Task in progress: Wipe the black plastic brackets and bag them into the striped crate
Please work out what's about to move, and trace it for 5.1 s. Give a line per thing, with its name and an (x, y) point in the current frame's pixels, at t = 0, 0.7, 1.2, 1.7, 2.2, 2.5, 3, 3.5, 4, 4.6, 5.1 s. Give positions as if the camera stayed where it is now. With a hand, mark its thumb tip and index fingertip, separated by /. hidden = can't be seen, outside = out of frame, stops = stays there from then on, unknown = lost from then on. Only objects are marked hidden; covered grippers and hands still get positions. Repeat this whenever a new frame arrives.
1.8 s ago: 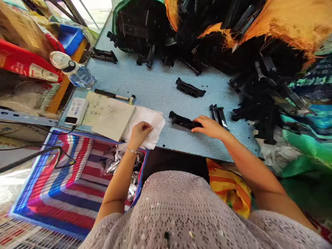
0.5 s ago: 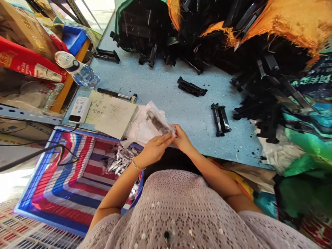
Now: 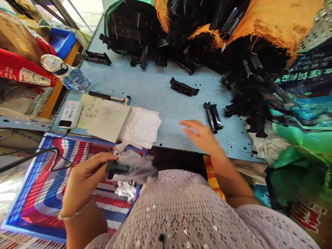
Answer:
black plastic bracket: (213, 117) (202, 119) (163, 115) (156, 111) (153, 115) (158, 116) (148, 124) (121, 169) hidden hidden hidden
black plastic bracket: (184, 88) (184, 88) (184, 88) (184, 88) (184, 88) (184, 88) (184, 88) (184, 88) (182, 88) (183, 100) (185, 118)
clear plastic bag: (143, 127) (143, 127) (145, 126) (143, 126) (142, 126) (144, 126) (147, 122) (122, 179) hidden hidden hidden
left hand: (112, 160)/(118, 156) (150, 154)/(150, 154) (147, 126)/(147, 127) (147, 125)/(144, 124) (136, 128)/(140, 125) (134, 126)/(137, 117) (152, 144)/(163, 130) (121, 165)/(123, 168) (143, 158)/(142, 157) unknown
right hand: (184, 129)/(178, 123) (202, 130)/(203, 124) (170, 126)/(164, 125) (163, 123)/(157, 121) (160, 123)/(159, 123) (164, 128)/(161, 124) (156, 133)/(157, 134) (168, 128)/(165, 126) (182, 92)/(186, 86) (184, 118)/(182, 120) (184, 127)/(183, 133)

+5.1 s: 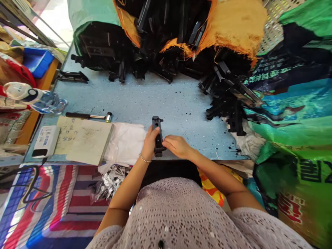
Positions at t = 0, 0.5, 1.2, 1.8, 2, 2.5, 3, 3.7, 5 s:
black plastic bracket: (158, 136) (172, 142) stops
black plastic bracket: hidden (202, 85) (155, 123) (160, 137) (161, 142) stops
black plastic bracket: hidden hidden hidden hidden (195, 106) (160, 118) (151, 130) (155, 137) (178, 132)
black plastic bracket: hidden hidden hidden hidden hidden hidden hidden (203, 88) (150, 138)
black plastic bracket: hidden hidden hidden hidden (220, 108) (220, 108) (220, 108) (220, 108) (215, 114)
left hand: (159, 128)/(160, 125) (166, 132)/(164, 123) (158, 122)/(158, 122) (161, 137)/(156, 125) (163, 132)/(165, 123) (161, 128)/(153, 113) (153, 126)/(152, 120) (153, 136)/(146, 130) (149, 139)/(144, 128)
right hand: (166, 139)/(167, 144) (195, 98)/(194, 89) (160, 125)/(163, 131) (209, 89)/(204, 88) (194, 101)/(194, 93) (164, 127)/(158, 110) (156, 120)/(160, 128) (207, 86)/(202, 87) (208, 115)/(203, 113)

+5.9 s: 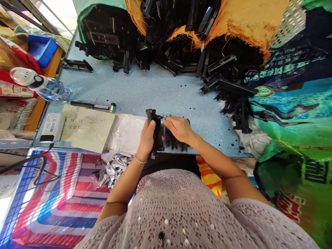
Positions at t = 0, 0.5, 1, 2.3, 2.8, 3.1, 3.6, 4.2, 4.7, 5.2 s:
black plastic bracket: (184, 139) (190, 130) (200, 128) stops
black plastic bracket: (174, 138) (178, 131) (188, 126) stops
black plastic bracket: (160, 134) (160, 134) (160, 134) (160, 134) (160, 134) (176, 134) (162, 115) (137, 126) (141, 140) (145, 130)
black plastic bracket: (154, 129) (147, 131) (167, 127) (148, 147) (102, 187) hidden hidden hidden hidden hidden
clear plastic bag: (127, 133) (127, 133) (127, 133) (127, 136) (107, 171) hidden hidden hidden hidden hidden
clear plastic bag: hidden hidden hidden hidden (129, 135) (129, 135) (129, 133) (127, 134) (130, 133) (133, 129)
left hand: (155, 121)/(158, 125) (148, 119)/(148, 120) unknown
right hand: (162, 127)/(165, 131) (179, 134)/(175, 127) (170, 143)/(170, 131) (159, 144)/(155, 155) (168, 145)/(165, 140) (171, 128)/(164, 130) (167, 125)/(165, 123) (140, 133)/(140, 134) (144, 149)/(145, 146) (147, 135)/(146, 134)

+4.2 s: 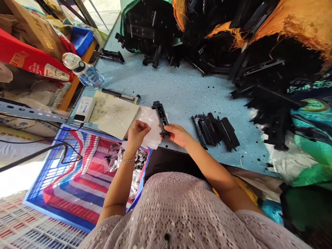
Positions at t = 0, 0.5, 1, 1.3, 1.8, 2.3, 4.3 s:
black plastic bracket: (214, 129) (214, 129) (214, 129) (214, 129) (214, 129) (214, 129) (185, 128)
black plastic bracket: (161, 120) (161, 134) (168, 125) (168, 121) (128, 167) hidden hidden
clear plastic bag: (150, 126) (152, 126) (157, 121) (167, 119) (133, 159) hidden hidden
left hand: (151, 129)/(144, 128) (141, 129)/(144, 118) (152, 137)/(159, 123) (170, 146)/(182, 133) (127, 169)/(131, 159) (151, 154)/(148, 152) (153, 166)/(150, 165)
right hand: (164, 127)/(162, 128) (164, 143)/(163, 141) (170, 131)/(167, 129) (171, 138)/(172, 121) (189, 143)/(186, 135) (205, 141)/(206, 132) (186, 135)/(178, 137)

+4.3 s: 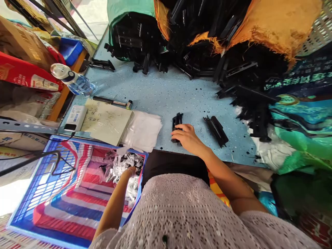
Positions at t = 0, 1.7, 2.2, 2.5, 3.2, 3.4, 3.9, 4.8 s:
black plastic bracket: (217, 131) (217, 131) (217, 131) (205, 133) (188, 125) (157, 125) (160, 135) (155, 130)
black plastic bracket: (177, 129) (156, 127) (132, 168) hidden hidden hidden hidden hidden
clear plastic bag: (143, 131) (155, 124) (129, 165) hidden hidden hidden hidden hidden
clear plastic bag: hidden hidden (145, 130) (145, 130) (148, 128) (143, 129) (149, 128) (155, 126)
left hand: (150, 170)/(147, 169) (158, 150)/(166, 136) (134, 173)/(139, 164) (149, 171)/(147, 167) (152, 130)/(148, 132) (152, 131)/(150, 131) (141, 133)/(145, 121) (157, 146)/(162, 133)
right hand: (179, 135)/(172, 138) (161, 137)/(158, 130) (192, 133)/(188, 126) (205, 135)/(194, 132) (191, 134)/(185, 132) (162, 131)/(159, 131) (166, 144)/(164, 132) (159, 145)/(155, 130)

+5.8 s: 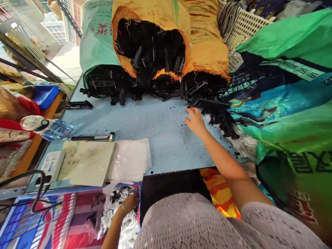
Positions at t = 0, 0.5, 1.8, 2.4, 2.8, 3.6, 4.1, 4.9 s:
black plastic bracket: hidden (173, 128) (171, 150) (169, 148) stops
black plastic bracket: hidden hidden (181, 107) (161, 141) (155, 145) (152, 144) (151, 146) (168, 151)
black plastic bracket: hidden hidden (203, 107) (203, 107) (203, 107) (203, 107) (203, 107) (196, 110)
right hand: (183, 120)/(182, 113) (177, 146)/(169, 144) (183, 111)/(180, 107) (164, 125)/(165, 131) (166, 151)/(168, 153) (160, 154)/(169, 163) (159, 153)/(164, 161) (198, 115)/(195, 114)

